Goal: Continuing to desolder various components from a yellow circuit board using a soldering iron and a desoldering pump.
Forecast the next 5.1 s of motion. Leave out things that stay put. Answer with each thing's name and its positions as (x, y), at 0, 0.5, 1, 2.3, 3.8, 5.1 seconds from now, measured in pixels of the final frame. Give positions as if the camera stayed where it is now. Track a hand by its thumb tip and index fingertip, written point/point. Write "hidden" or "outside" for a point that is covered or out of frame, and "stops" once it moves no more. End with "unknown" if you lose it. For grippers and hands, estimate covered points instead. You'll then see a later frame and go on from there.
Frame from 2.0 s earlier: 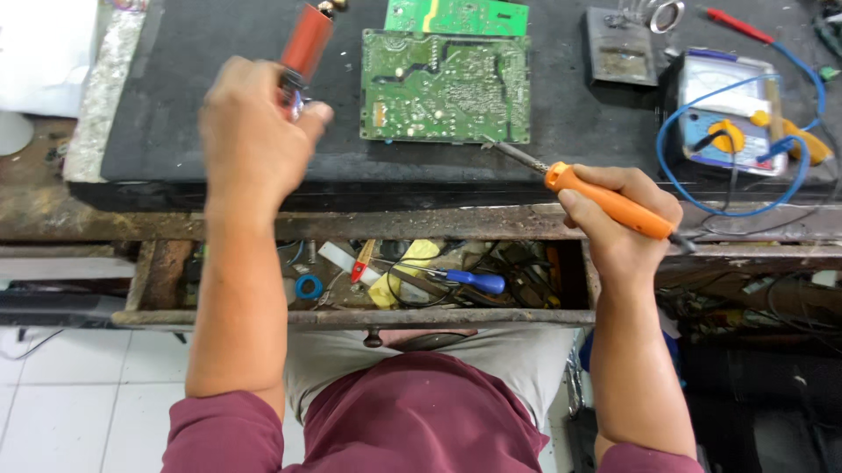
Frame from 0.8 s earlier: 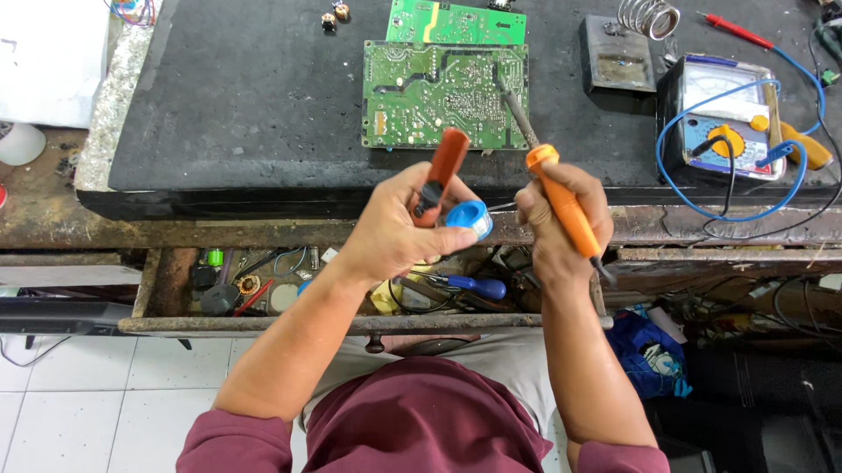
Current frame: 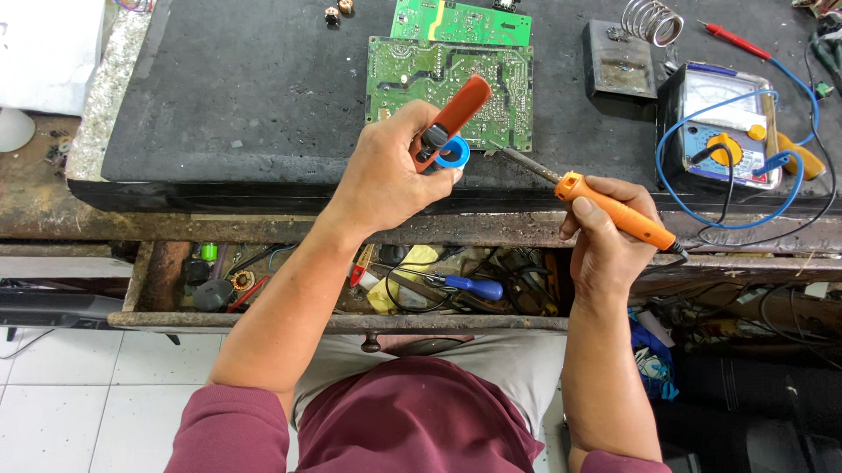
orange soldering iron: (592, 200) (589, 200) (595, 192) (609, 173) (592, 196) (571, 213)
red desoldering pump: (447, 125) (451, 128) (454, 126) (453, 128) (303, 71) (472, 42)
blue solder spool: (453, 154) (456, 155) (456, 155) (458, 157) (308, 101) (299, 110)
left hand: (456, 175)/(446, 145) (457, 175)/(449, 145) (458, 174)/(450, 143) (457, 174)/(450, 146) (323, 114)/(286, 94) (482, 43)/(492, 21)
right hand: (577, 197)/(593, 184) (575, 200)/(591, 187) (581, 193)/(594, 175) (594, 178)/(604, 160) (577, 201)/(585, 183) (558, 216)/(576, 198)

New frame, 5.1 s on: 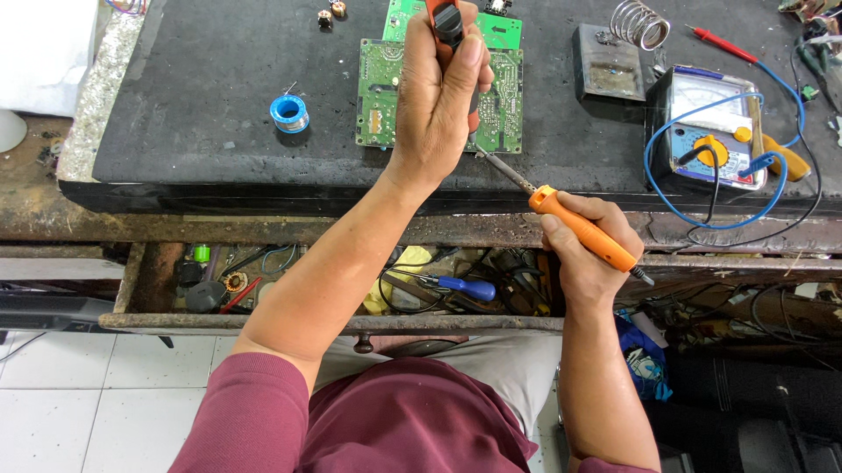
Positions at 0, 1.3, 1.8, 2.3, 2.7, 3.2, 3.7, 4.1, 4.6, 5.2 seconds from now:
orange soldering iron: (560, 214) (590, 147) (539, 126) (593, 72) (591, 77) (585, 100) (516, 195) (528, 198) (543, 168) (530, 168)
red desoldering pump: (453, 46) (228, 63) (254, 103) stops
yellow circuit board with green underside: (441, 96) (441, 96) (443, 95) (458, 73) (474, 73) (467, 92) (457, 97) (497, 114) (491, 101) (491, 101)
left hand: (469, 47)/(479, 26) (245, 78)/(217, 57) (396, 150)/(369, 102) (451, 91)/outside (546, 104)/(481, 63) (520, 154)/(484, 87) (449, 154)/(458, 149) (439, 78)/(454, 82) (410, 34)/(432, 57) (408, 41)/(444, 57)
right hand: (548, 217)/(565, 199) (555, 160)/(572, 139) (514, 151)/(517, 120) (556, 84)/(566, 67) (555, 89)/(565, 75) (550, 111)/(559, 104) (491, 202)/(481, 199) (503, 219)/(511, 178) (546, 176)/(553, 148) (526, 175)/(541, 157)

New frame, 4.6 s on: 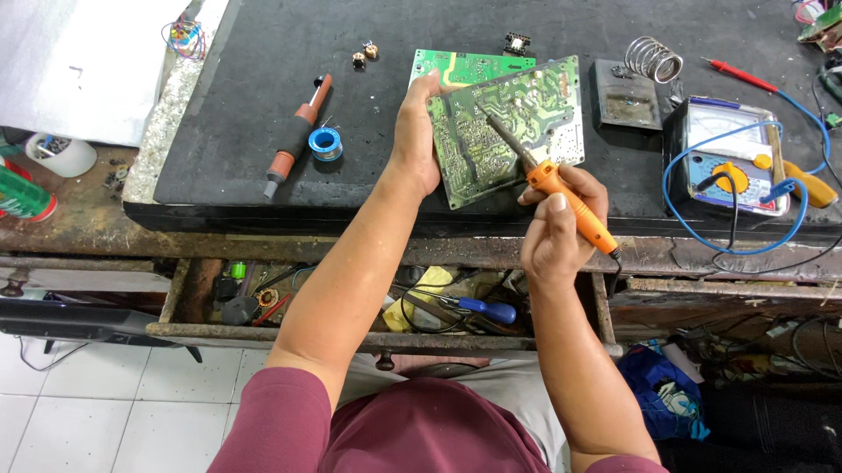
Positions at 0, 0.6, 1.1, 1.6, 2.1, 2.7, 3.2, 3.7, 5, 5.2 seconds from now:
left hand: (434, 73)/(454, 93) (432, 80)/(464, 93) (442, 74)/(475, 91) (455, 85)/(473, 76) (454, 82)/(462, 67) (449, 74)/(466, 67) (450, 73)/(467, 66) (459, 85)/(463, 68) (460, 82)/(460, 94) (458, 85)/(473, 77)
right hand: (560, 200)/(568, 174) (542, 199)/(556, 182) (544, 208)/(558, 189) (546, 215)/(559, 193) (548, 214)/(561, 192) (560, 211)/(575, 189) (560, 209)/(576, 184) (562, 203)/(574, 184) (555, 204)/(574, 180) (550, 206)/(571, 183)

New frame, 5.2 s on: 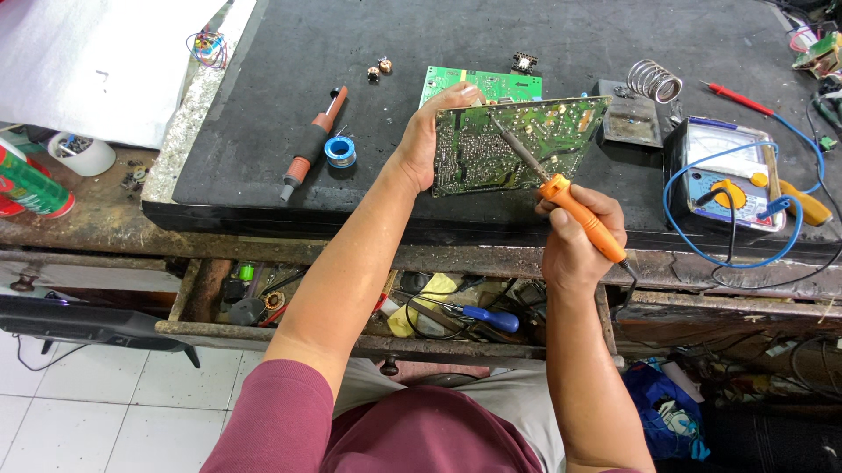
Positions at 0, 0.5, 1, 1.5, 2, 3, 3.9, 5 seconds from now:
orange soldering iron: (570, 204) (564, 209) (564, 210) (577, 202) (582, 217) (580, 221) (655, 191) (638, 232)
yellow circuit board with green underside: (516, 145) (516, 146) (516, 146) (517, 145) (518, 151) (521, 152) (537, 203) (532, 220)
small white-topped component: hidden hidden hidden hidden hidden (463, 115) (467, 158) hidden
left hand: (472, 97)/(484, 91) (473, 100)/(480, 85) (473, 102)/(483, 86) (472, 94)/(477, 81) (488, 103)/(464, 114) (466, 104)/(453, 119) (467, 114)/(471, 121) (382, 77)/(398, 78)
right hand: (557, 214)/(578, 193) (553, 217)/(571, 199) (552, 218)/(573, 199) (565, 209)/(582, 188) (568, 225)/(586, 206) (565, 231)/(588, 211) (584, 207)/(655, 171) (572, 258)/(634, 227)

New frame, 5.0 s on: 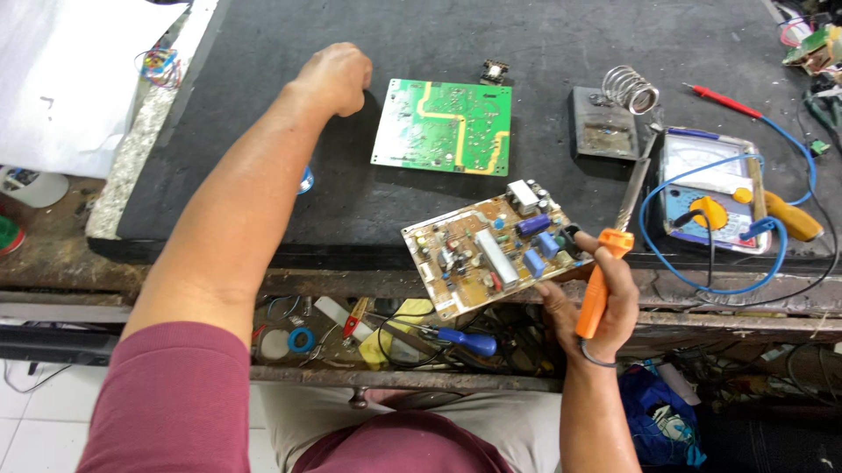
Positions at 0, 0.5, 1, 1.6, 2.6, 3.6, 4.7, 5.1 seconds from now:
orange soldering iron: (608, 263) (605, 266) (609, 259) (616, 249) (670, 207) (619, 211) (635, 229) (632, 228)
yellow circuit board with green underside: (497, 248) (495, 249) (497, 246) (498, 243) (498, 184) (476, 173) (477, 195) (488, 188)
small black transformer: (493, 72) (435, 89) (374, 107) (357, 104) stops
left hand: (345, 90)/(363, 90) (510, 81)/(492, 65) (367, 111)/(387, 103) (416, 271)/(420, 244) (388, 232)/(385, 182) (390, 226)/(375, 179) (392, 239)/(373, 188) (396, 237)/(381, 195)
right hand: (541, 288)/(603, 258) (544, 289)/(598, 257) (545, 287)/(605, 254) (544, 261)/(610, 234) (623, 227)/(682, 196) (557, 227)/(628, 204) (582, 248)/(643, 221) (571, 247)/(641, 222)

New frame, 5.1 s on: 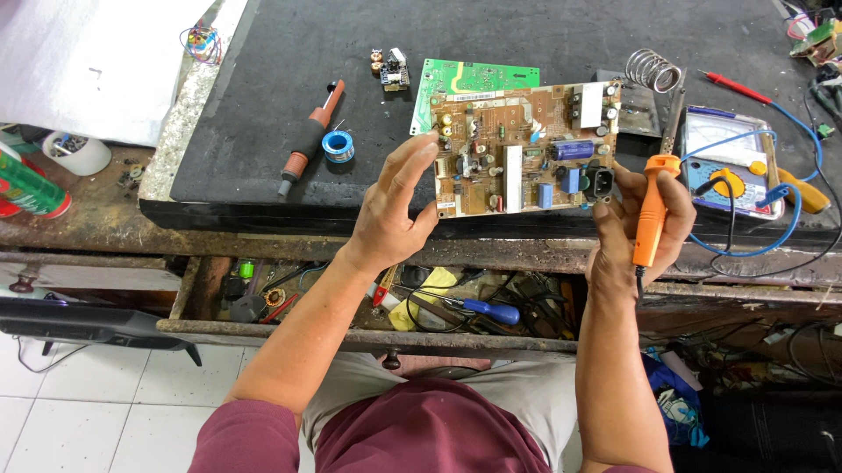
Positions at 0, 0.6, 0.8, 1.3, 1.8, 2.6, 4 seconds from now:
orange soldering iron: (658, 187) (661, 189) (666, 190) (625, 139) (617, 147) (593, 173) (596, 205)
yellow circuit board with green underside: (525, 150) (524, 150) (520, 173) (479, 137) (521, 120) (509, 134) (507, 134)
left hand: (434, 199)/(431, 151) (437, 198)/(442, 161) (427, 179)/(431, 158) (439, 78)/(428, 91) unknown
right hand: (599, 207)/(666, 180) (603, 207)/(670, 187) (610, 213)/(670, 184) (567, 176)/(620, 130) (571, 157)/(621, 138) (545, 190)/(581, 158) (582, 198)/(589, 191)

